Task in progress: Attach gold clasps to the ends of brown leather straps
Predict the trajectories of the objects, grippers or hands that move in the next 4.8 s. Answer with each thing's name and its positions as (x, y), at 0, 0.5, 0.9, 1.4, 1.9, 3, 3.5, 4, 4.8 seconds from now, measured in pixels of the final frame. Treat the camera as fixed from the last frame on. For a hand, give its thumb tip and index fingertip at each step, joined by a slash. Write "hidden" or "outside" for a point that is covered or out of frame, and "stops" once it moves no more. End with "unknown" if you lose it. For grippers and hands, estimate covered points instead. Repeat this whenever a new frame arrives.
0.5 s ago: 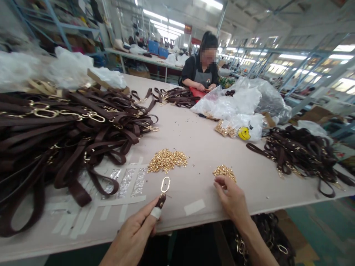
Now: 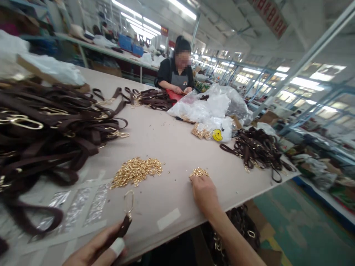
brown leather strap with gold clasp: (126, 231) (125, 235) (115, 257) (128, 245) (124, 252) (158, 232) (172, 242) hidden hidden
brown leather strap with gold clasp: (36, 216) (36, 216) (36, 216) (36, 216) (36, 216) (36, 216) (36, 216) (43, 219) outside
right hand: (196, 182)/(193, 182) (193, 190)/(188, 187) (190, 197)/(186, 191) (168, 216)/(169, 213) (141, 247)/(139, 249) unknown

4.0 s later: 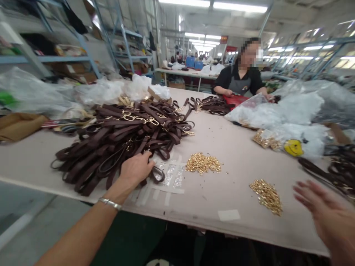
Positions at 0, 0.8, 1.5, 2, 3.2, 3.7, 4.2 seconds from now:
brown leather strap with gold clasp: (156, 172) (153, 193) (193, 199) (193, 207) hidden hidden hidden
left hand: (151, 161)/(150, 156) (158, 189)/(164, 176) (190, 210)/(199, 194) (191, 216)/(204, 199) unknown
right hand: (303, 190)/(298, 183) (226, 180)/(222, 177) (199, 203)/(196, 201) (200, 211)/(197, 213) (268, 204)/(257, 198) unknown

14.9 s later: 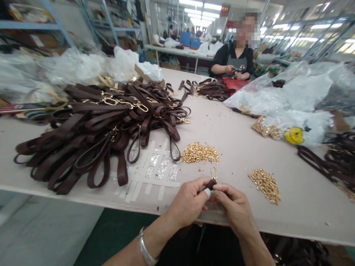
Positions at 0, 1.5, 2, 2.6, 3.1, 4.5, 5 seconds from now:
brown leather strap with gold clasp: (208, 186) (212, 192) (209, 187) (203, 192) (204, 190) hidden hidden
left hand: (210, 194)/(221, 186) (209, 198)/(221, 190) (211, 190)/(211, 183) (210, 199)/(211, 192) (205, 198)/(210, 192) (143, 169)/(152, 158) (173, 142)/(173, 139)
right hand: (214, 191)/(212, 192) (217, 192)/(220, 195) (262, 191)/(257, 186) (254, 191)/(253, 188) (212, 195)/(214, 194) unknown

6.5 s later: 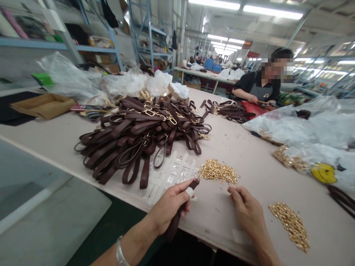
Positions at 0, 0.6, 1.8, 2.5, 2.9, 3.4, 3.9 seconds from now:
brown leather strap with gold clasp: (182, 207) (205, 200) (211, 202) (194, 200) (205, 202) (212, 204) (210, 204)
left hand: (194, 193)/(199, 187) (211, 210)/(218, 200) (218, 207)/(219, 205) (200, 211)/(199, 202) (206, 212)/(211, 205) (212, 212)/(219, 206) (208, 210)/(218, 205)
right hand: (231, 192)/(228, 192) (215, 203)/(212, 202) (275, 207)/(271, 200) (234, 207)/(235, 202) (218, 212)/(217, 208) (220, 209)/(222, 206) (219, 209)/(218, 206)

